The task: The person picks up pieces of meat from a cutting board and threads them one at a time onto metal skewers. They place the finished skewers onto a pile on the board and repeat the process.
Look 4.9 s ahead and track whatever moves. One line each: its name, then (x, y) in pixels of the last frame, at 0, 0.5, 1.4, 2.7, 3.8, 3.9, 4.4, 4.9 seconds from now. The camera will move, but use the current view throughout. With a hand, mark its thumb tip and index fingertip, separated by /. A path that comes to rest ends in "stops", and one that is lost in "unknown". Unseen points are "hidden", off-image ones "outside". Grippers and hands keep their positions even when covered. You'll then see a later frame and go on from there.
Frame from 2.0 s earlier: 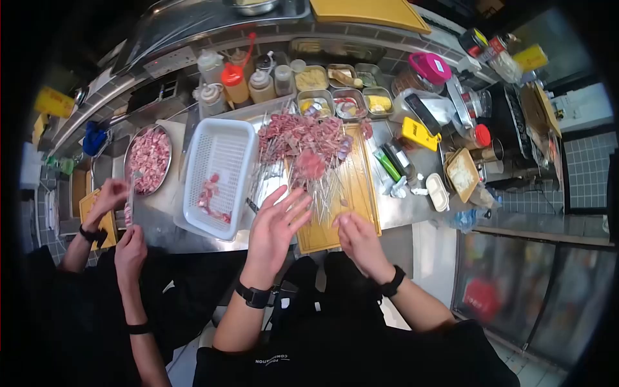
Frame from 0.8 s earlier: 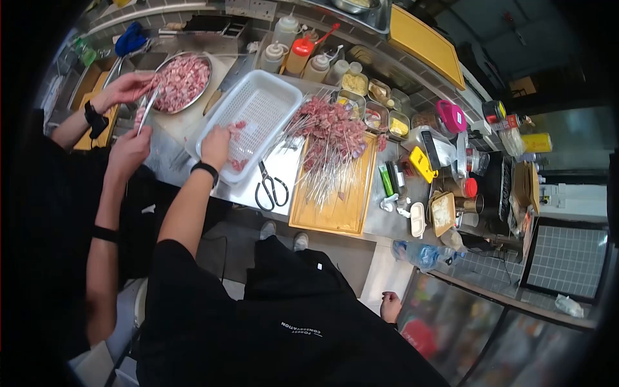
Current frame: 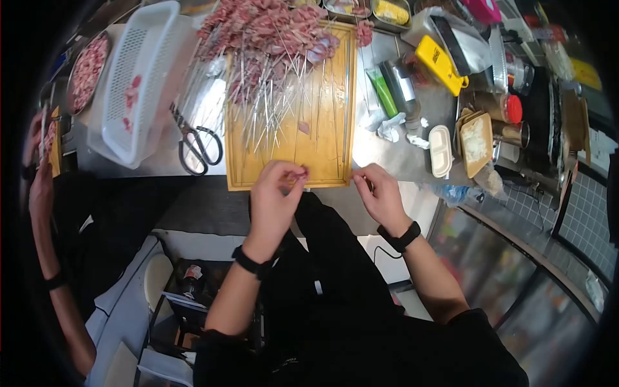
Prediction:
metal skewer: hidden (334, 110) (332, 86) (384, 176) (332, 189) (333, 190) (330, 193) (324, 191)
pink meat piece with white fat: (302, 174) (304, 156) (315, 160) (312, 163) (313, 161) (312, 161) (312, 161) (301, 152)
dark red meat piece: hidden (319, 156) (324, 135) stops
left hand: (300, 179)/(298, 172) (301, 170)/(304, 160) (313, 162)/(309, 158) (298, 173)/(298, 166) stops
right hand: (358, 178)/(356, 177) (322, 163)/(324, 154) (323, 109)/(331, 108) (394, 144)/(393, 141) (346, 207)/(344, 200) (346, 208)/(344, 200) (342, 208)/(339, 202) (334, 203)/(331, 197)

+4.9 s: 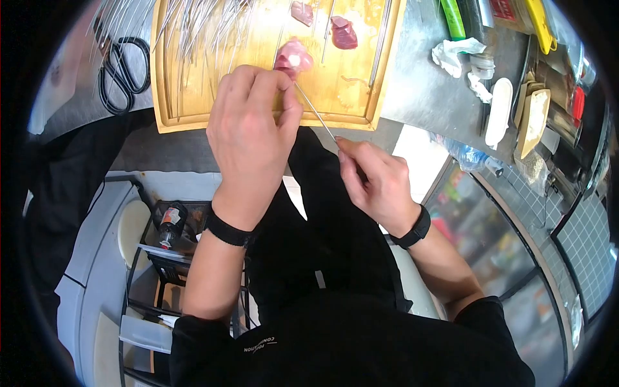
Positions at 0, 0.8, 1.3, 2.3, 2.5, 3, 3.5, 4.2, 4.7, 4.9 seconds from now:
metal skewer: (330, 134) hidden hidden (346, 149) (345, 148) (345, 147) (337, 127) (385, 155) (364, 153) (372, 158)
pink meat piece with white fat: (293, 59) (307, 62) (334, 77) (332, 77) (333, 77) (334, 78) (336, 80) (382, 112) (365, 113) (367, 116)
dark red meat piece: (343, 33) (343, 33) (343, 33) (343, 33) (343, 33) (343, 33) (343, 33) (347, 74) stops
left hand: (285, 93)/(282, 88) (293, 88)/(292, 70) (308, 87)/(317, 72) (304, 87)/(301, 85) (305, 87)/(302, 85) unknown
right hand: (344, 158)/(341, 147) (446, 170)/(452, 160) (546, 185)/(534, 181) (358, 178)/(347, 164) (356, 178)/(347, 164) (352, 170)/(347, 163) (342, 148)/(337, 146) (387, 168)/(377, 164) (370, 174)/(364, 169) (375, 177)/(368, 173)

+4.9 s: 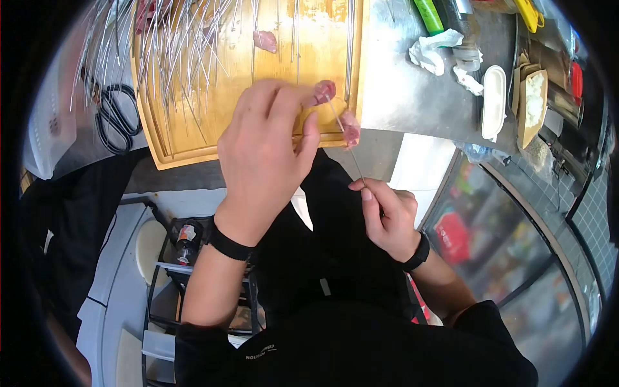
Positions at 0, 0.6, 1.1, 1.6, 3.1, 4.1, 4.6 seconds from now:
metal skewer: (359, 170) (369, 165) (347, 169) (346, 167) (325, 144) (267, 229) (241, 213)
pink meat piece with white fat: (349, 129) (354, 125) (339, 129) (336, 128) (319, 117) (269, 162) (232, 200)
dark red meat piece: (322, 93) (315, 121) (307, 95) (307, 92) (297, 86) (268, 132) (248, 169)
left hand: (306, 106)/(306, 99) (305, 121)/(309, 108) (289, 117)/(283, 108) (285, 104)/(283, 95) (286, 112)/(287, 98) (220, 137)/(269, 123) (33, 207)/(41, 182)
right hand: (363, 189)/(356, 185) (371, 180)/(360, 178) (356, 188)/(350, 185) (355, 187)/(351, 184) (339, 166)/(337, 162) (268, 248)/(258, 244) (226, 246)/(220, 247)

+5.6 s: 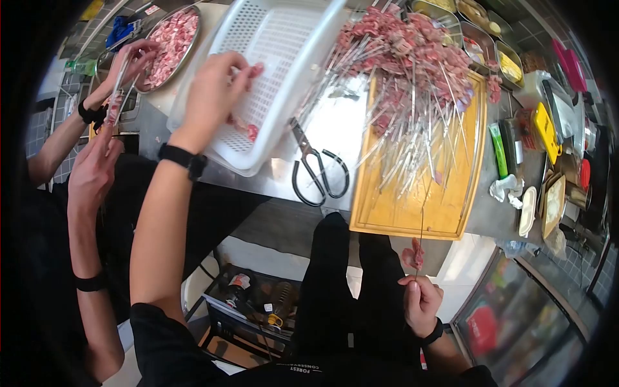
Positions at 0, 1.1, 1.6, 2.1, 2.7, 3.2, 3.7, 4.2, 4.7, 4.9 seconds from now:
metal skewer: (419, 261) (471, 269) (467, 261) (457, 260) (444, 265) (439, 261) (436, 257) (434, 251) (462, 252) (457, 256)
pink meat piece with white fat: (412, 259) (471, 261) (466, 250) (457, 248) (443, 256) (438, 253) (435, 250) (433, 247) (459, 253) (457, 256)
dark red meat piece: (418, 249) (472, 251) (468, 243) (456, 241) (442, 249) (437, 246) (435, 243) (433, 242) (461, 245) (458, 245)
pink meat piece: (251, 72) (454, 220) (447, 216) (446, 215) (452, 216) (449, 214) (446, 212) (447, 211) (464, 209) (453, 211)
left hand: (245, 75)/(243, 67) (453, 223)/(458, 215) (441, 228)/(442, 225) (434, 217)/(440, 208) (441, 218)/(448, 214) (438, 218)/(444, 214) (436, 216)/(440, 213) (437, 215)/(440, 211) (417, 226)/(418, 217) (452, 226)/(447, 206)
right hand: (412, 280)/(403, 283) (470, 277)/(462, 278) (465, 268)/(460, 268) (458, 267)/(455, 266) (447, 274)/(444, 268) (441, 272)/(440, 265) (437, 268)/(437, 262) (434, 258)/(434, 251) (461, 260)/(459, 258) (460, 265)/(455, 266)

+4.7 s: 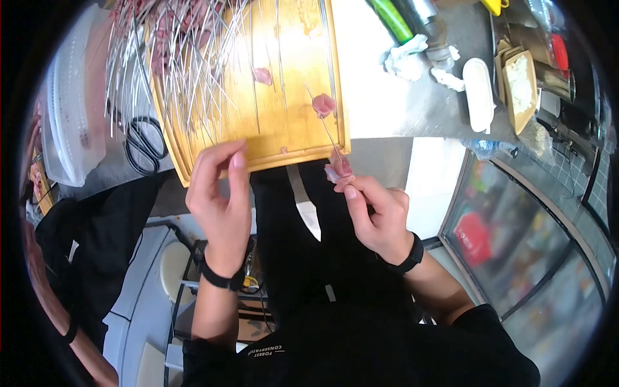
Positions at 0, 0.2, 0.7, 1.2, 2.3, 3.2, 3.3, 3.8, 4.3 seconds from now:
metal skewer: (344, 174) (325, 184) (271, 206) (294, 196) (317, 173) (371, 162) (355, 156) (336, 175) (336, 188)
pink meat piece with white fat: (339, 177) (325, 184) (267, 196) (294, 177) (313, 155) (364, 147) (350, 143) (334, 162) (329, 178)
dark red meat piece: (339, 163) (323, 166) (268, 181) (296, 164) (314, 140) (361, 135) (346, 134) (343, 152) (327, 170)
pink meat piece: (324, 104) (296, 115) (301, 130) (307, 149) (320, 123) (366, 124) (345, 123) (326, 145) (329, 158)
pale pink meat slice: hidden hidden hidden hidden (46, 158) (257, 114) (291, 115) (286, 116) (285, 117)
left hand: (236, 157)/(237, 144) (248, 145)/(247, 114) (225, 119)/(257, 111) (70, 196)/(81, 185) (34, 157)/(42, 146) (290, 125)/(298, 104) (288, 134)/(291, 107) (269, 133)/(267, 122) (266, 126)/(264, 121)
right hand: (347, 188)/(340, 185) (336, 198)/(328, 201) (280, 220)/(275, 218) (297, 207)/(285, 210) (324, 185)/(313, 185) (373, 171)/(364, 170) (361, 169)/(355, 167) (347, 185)/(340, 181) (350, 200)/(343, 196)

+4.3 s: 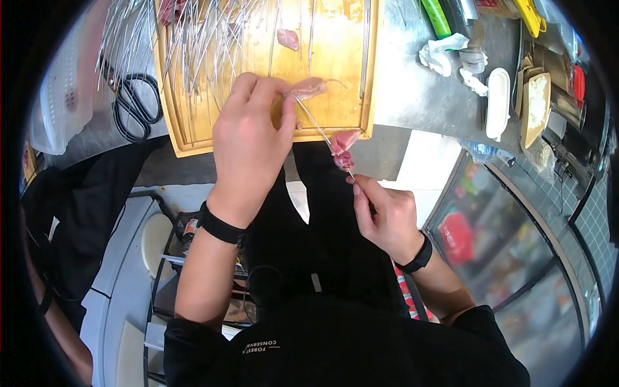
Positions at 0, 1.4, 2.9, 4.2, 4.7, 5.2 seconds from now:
metal skewer: (350, 174) (378, 112) (315, 112) stops
metal skewer: hidden hidden hidden (422, 161) (439, 191) (357, 169)
pink meat piece with white fat: (344, 163) (387, 99) (329, 89) (329, 89) (329, 89) (337, 96)
dark red meat piece: (341, 154) (380, 89) (325, 76) (325, 76) (325, 76) hidden
pink meat piece: (343, 141) (380, 75) (325, 63) stops
pale pink meat slice: (308, 89) (382, 54) (328, 44) stops
left hand: (285, 97)/(283, 91) (252, 121)/(254, 105) (303, 124)/(316, 93) (306, 141)/(327, 140) (347, 175)/(355, 186) (341, 102)/(336, 93)
right hand: (362, 189)/(355, 184) (373, 136)/(368, 120) (364, 25)/(368, 31) (416, 186)/(423, 155) (491, 159)/(485, 133) (360, 182)/(358, 169)

